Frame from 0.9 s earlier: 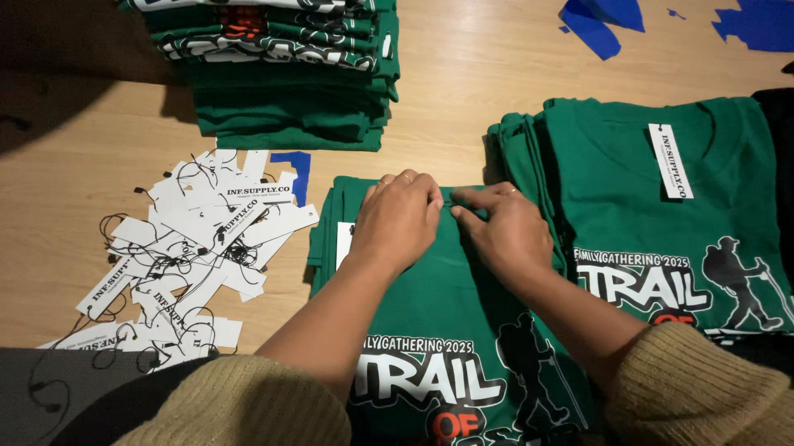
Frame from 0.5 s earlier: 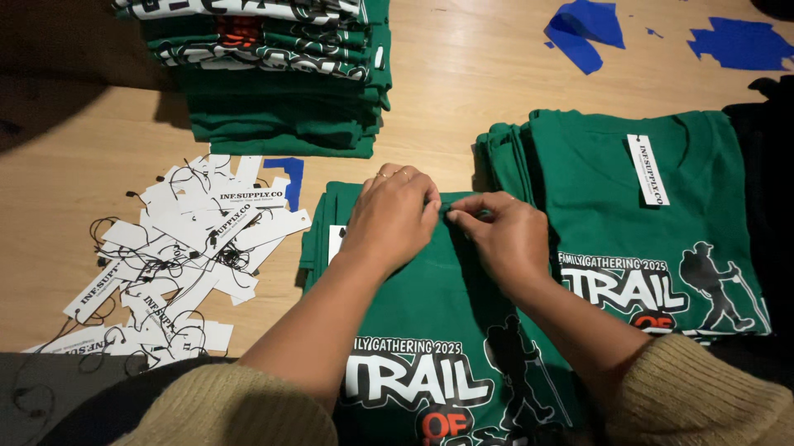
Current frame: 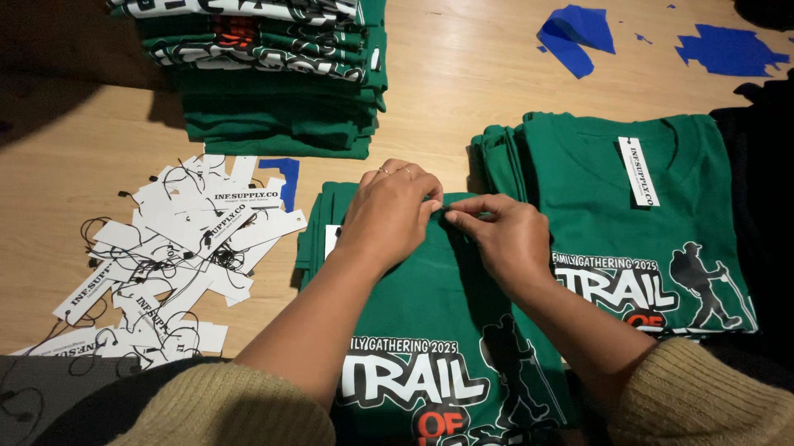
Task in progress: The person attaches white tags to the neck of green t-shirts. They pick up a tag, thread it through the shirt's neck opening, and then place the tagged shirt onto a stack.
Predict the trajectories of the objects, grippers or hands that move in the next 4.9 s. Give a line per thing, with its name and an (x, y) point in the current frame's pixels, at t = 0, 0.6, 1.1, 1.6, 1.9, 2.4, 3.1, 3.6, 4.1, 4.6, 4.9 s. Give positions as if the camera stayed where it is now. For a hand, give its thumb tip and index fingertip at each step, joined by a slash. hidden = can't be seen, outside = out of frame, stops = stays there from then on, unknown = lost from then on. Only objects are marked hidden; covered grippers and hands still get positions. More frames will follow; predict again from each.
white hang tag with black string: (336, 253) (336, 252) (335, 253) (335, 254) (335, 254) (335, 254) (335, 256) (335, 256) (380, 220) (408, 215) (435, 244)
left hand: (432, 206)/(431, 207) (431, 208)/(428, 210) (433, 210)/(431, 211) (434, 211)/(431, 209) (433, 215)/(433, 214) (434, 218)/(435, 214) (435, 216)/(431, 218) (433, 215)/(429, 214) (428, 211)/(426, 213) (411, 226)/(407, 206) (428, 214)/(415, 188)
right hand: (452, 217)/(456, 206) (455, 218)/(457, 209) (453, 219)/(455, 210) (450, 219)/(450, 210) (446, 223)/(448, 211) (448, 222)/(451, 215) (446, 220)/(447, 216) (472, 212)/(472, 212) (566, 195)/(563, 198) (514, 203)/(516, 203) (516, 200)/(515, 198)

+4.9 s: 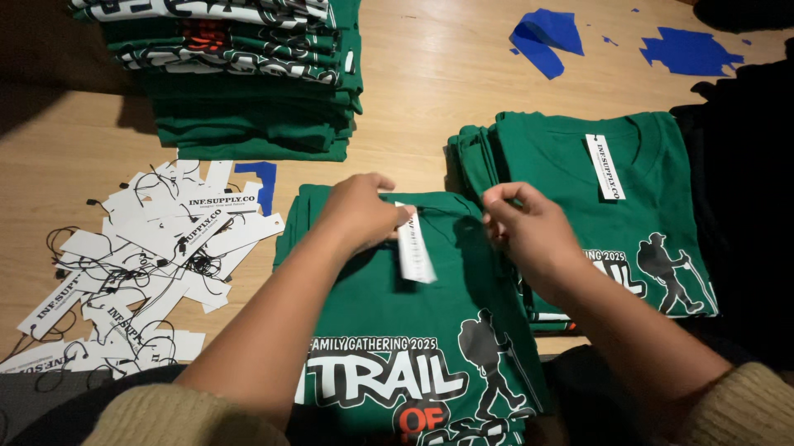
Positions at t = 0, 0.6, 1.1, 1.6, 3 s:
white hang tag with black string: (413, 244) (428, 253) (427, 254) (416, 250) (421, 250)
left hand: (404, 215)/(392, 190) (378, 197)/(371, 194) (423, 251)/(404, 221) (399, 236)/(400, 217) (399, 220)/(393, 226)
right hand: (489, 199)/(489, 197) (449, 254)/(444, 247) (445, 244)/(446, 246) (429, 240)/(433, 258) (439, 313)/(448, 252)

